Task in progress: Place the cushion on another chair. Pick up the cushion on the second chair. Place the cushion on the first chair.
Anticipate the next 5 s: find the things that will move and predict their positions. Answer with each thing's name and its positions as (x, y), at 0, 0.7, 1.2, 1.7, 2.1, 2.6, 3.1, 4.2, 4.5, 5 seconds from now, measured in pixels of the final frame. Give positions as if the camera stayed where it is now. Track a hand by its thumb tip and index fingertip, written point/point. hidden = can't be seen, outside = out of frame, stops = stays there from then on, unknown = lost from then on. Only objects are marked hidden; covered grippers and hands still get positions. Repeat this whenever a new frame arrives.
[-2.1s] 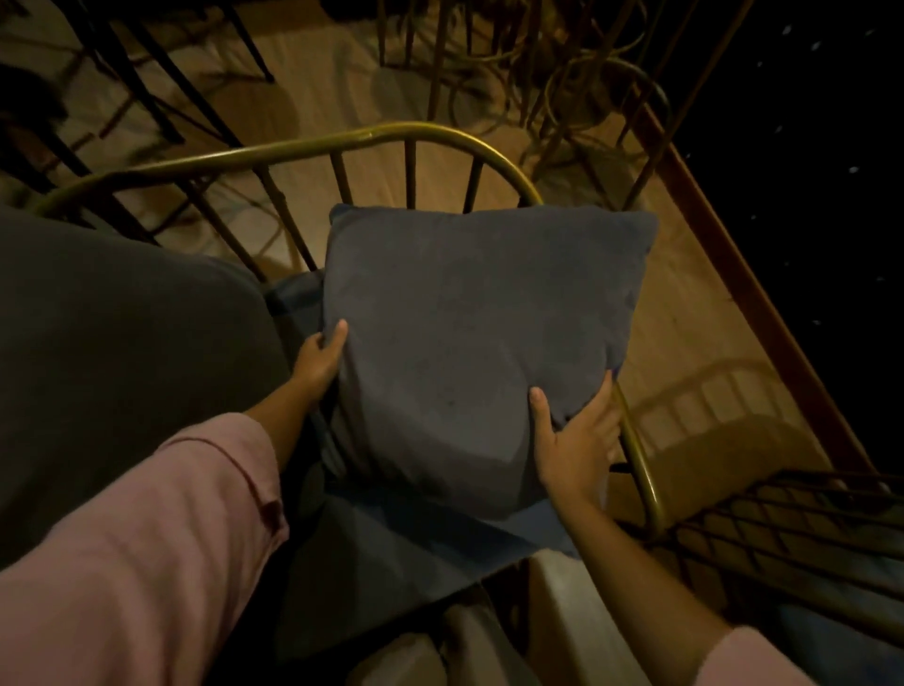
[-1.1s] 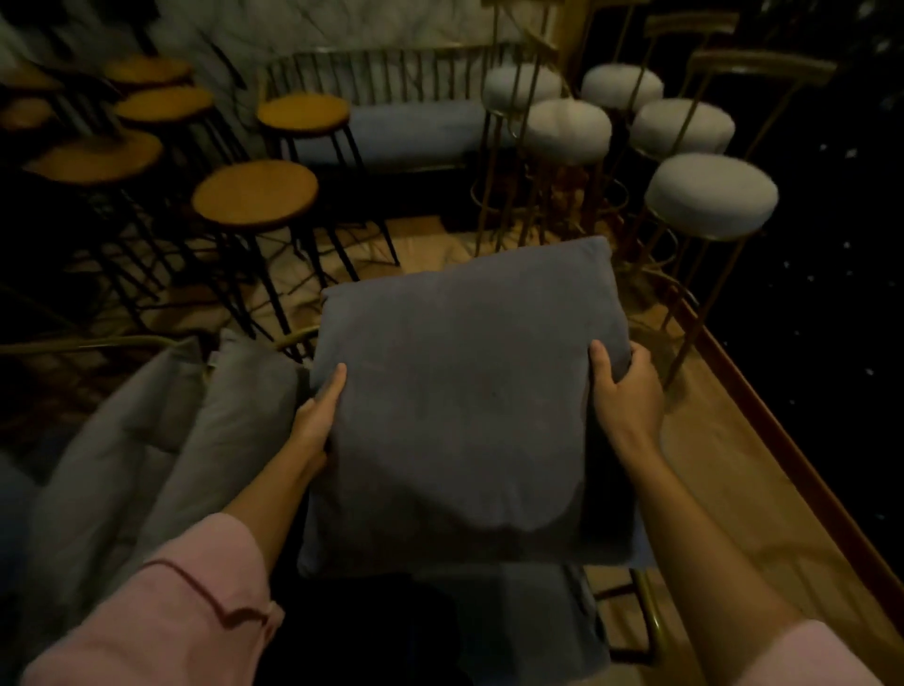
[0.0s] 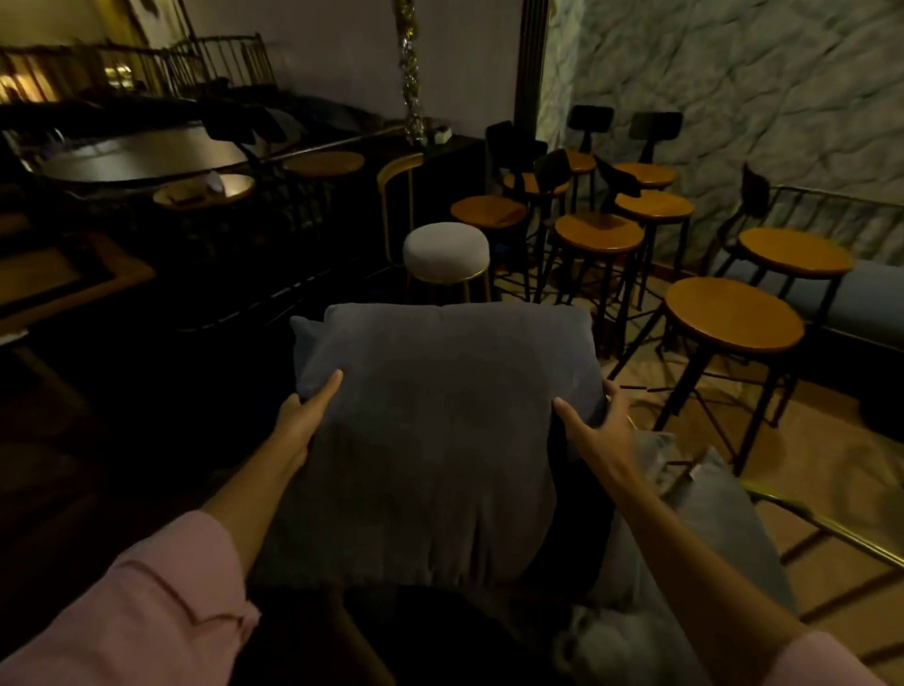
blue-gray square cushion: (438, 441) (465, 446) (449, 409) stops
light gray square cushion: (720, 545) (720, 545) (720, 545) (693, 628) (656, 613) (667, 633) outside outside outside outside
left hand: (340, 366)/(327, 392) (422, 379)/(385, 365) (601, 513)/(594, 483) (717, 608)/(657, 525) (693, 592)/(641, 517) (716, 599)/(654, 536) outside/(683, 681) outside (652, 678)/(633, 645) (455, 441)/(453, 427)
right hand: (553, 400)/(602, 378) (515, 407)/(550, 399) (698, 635)/(716, 633) outside outside outside outside outside outside (616, 510)/(630, 510)

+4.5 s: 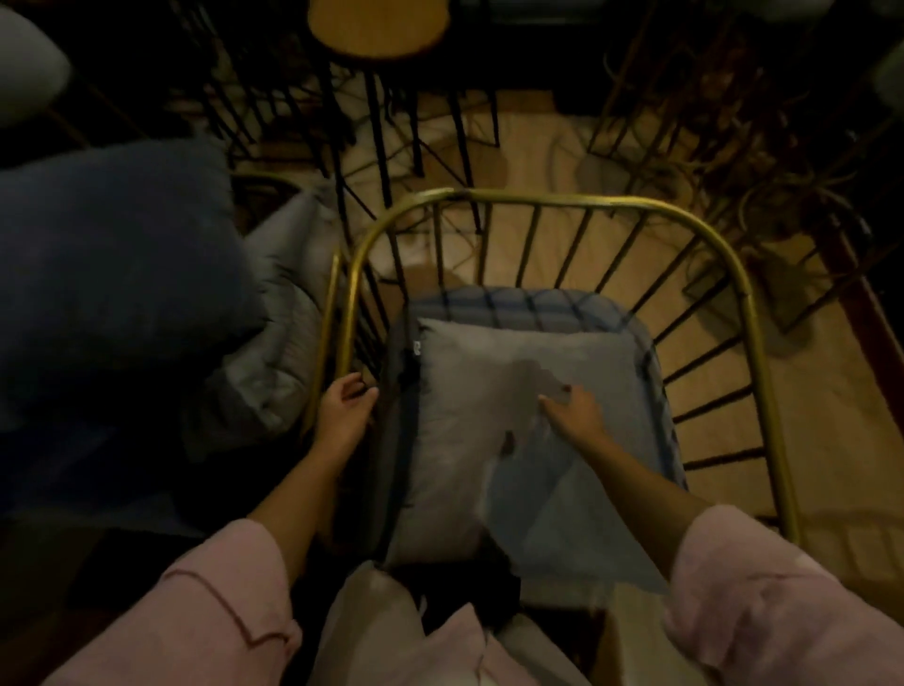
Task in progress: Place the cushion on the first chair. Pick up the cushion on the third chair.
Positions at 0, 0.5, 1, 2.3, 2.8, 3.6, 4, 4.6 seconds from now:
blue-gray square cushion: (113, 276) (113, 276) (170, 323) (494, 214) (540, 203) (541, 220) stops
light gray square cushion: (275, 332) (275, 332) (275, 332) (275, 332) (275, 332) (275, 332) (275, 332) (242, 344)
left hand: (373, 395)/(359, 382) (0, 315)/outside outside (373, 72)/(328, 105) (474, 134)/(451, 143) (326, 255)/(305, 243) (101, 394)/(85, 395) (156, 368)/(156, 376)
right hand: (536, 400)/(562, 396) (252, 280)/(284, 272) (145, 205)/(199, 230) (676, 86)/(693, 100) (678, 141)/(683, 150) (530, 263)/(530, 280) (337, 255)/(340, 267) (231, 291)/(300, 276)

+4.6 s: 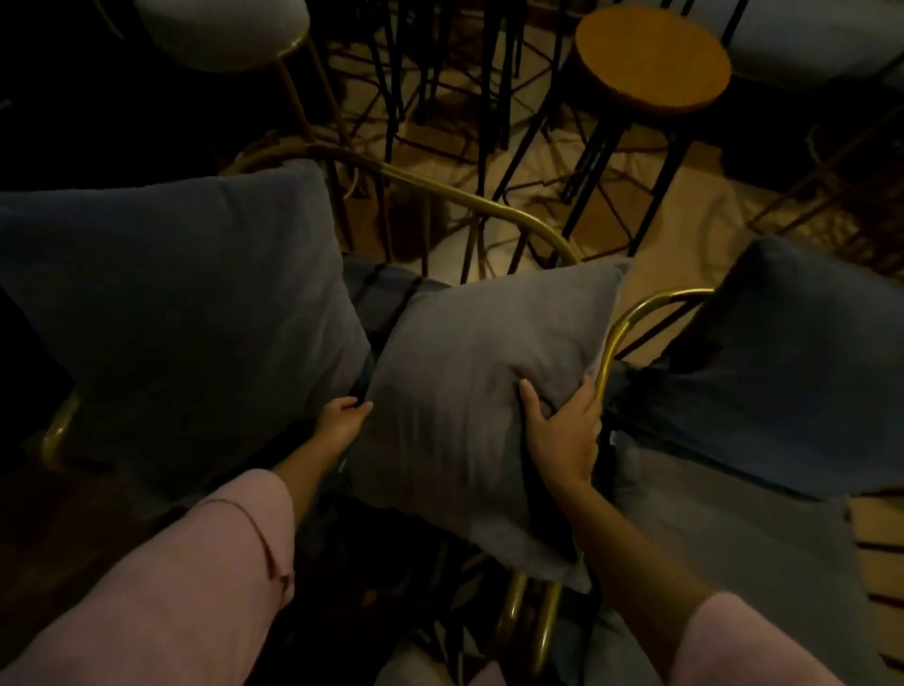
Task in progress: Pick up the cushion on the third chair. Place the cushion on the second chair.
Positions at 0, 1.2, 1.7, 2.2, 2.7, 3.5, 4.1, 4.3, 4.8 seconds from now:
light gray square cushion: (473, 410) (486, 411) (735, 554) (729, 570) (771, 588) stops
blue-gray square cushion: (191, 325) (191, 325) (191, 325) (191, 325) (191, 325) (191, 325) (229, 325) (228, 320) (236, 329)
left hand: (372, 405)/(358, 405) (362, 350)/(383, 363) (713, 522)/(646, 489) (803, 578)/(716, 501) (661, 467)/(617, 406) (146, 400)/(99, 389) (116, 284)/(72, 319) (115, 291)/(106, 321) (108, 289)/(79, 304)
right hand: (526, 379)/(589, 374) (667, 455)/(688, 427) outside outside (893, 523)/(902, 477) (376, 352)/(411, 331) (321, 299)/(370, 305) (312, 274)/(354, 294) (322, 268)/(348, 305)

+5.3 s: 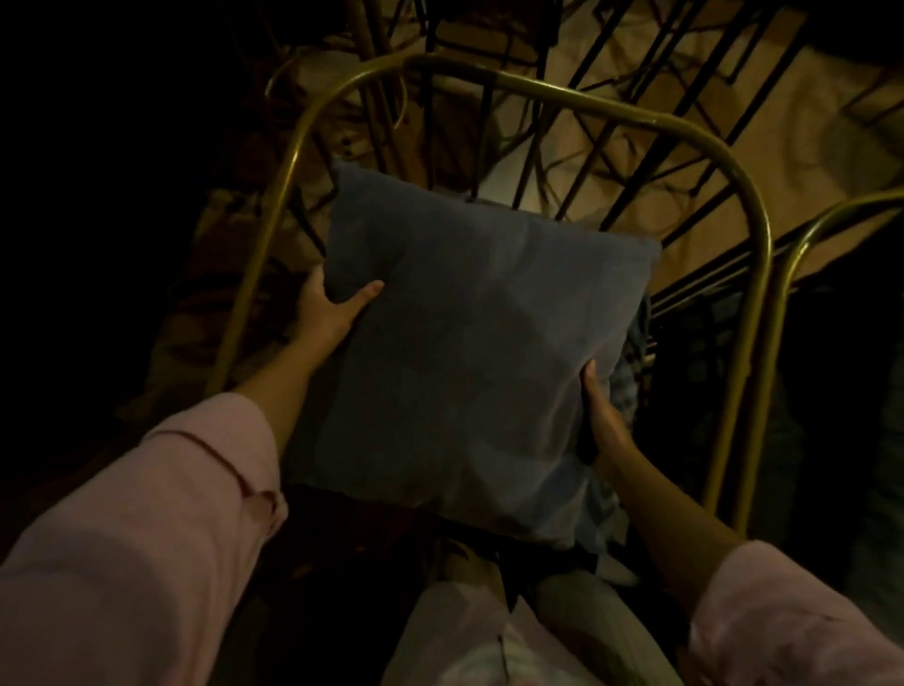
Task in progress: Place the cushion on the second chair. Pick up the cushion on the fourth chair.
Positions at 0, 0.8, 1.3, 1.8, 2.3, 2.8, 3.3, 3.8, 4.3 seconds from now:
light gray square cushion: (879, 516) (879, 516) (879, 516) (860, 485) (846, 494) (866, 364) (667, 178) (564, 99) (538, 160)
blue-gray square cushion: (466, 361) (478, 339) stops
left hand: (379, 281)/(339, 263) (490, 401)/(435, 361) (821, 440)/(742, 397) outside/(894, 425) outside/(875, 399) outside outside outside (461, 24)/(426, 58)
right hand: (587, 350)/(574, 385) (605, 436)/(624, 417) outside outside outside outside outside outside/(806, 41) (687, 175)/(694, 158)

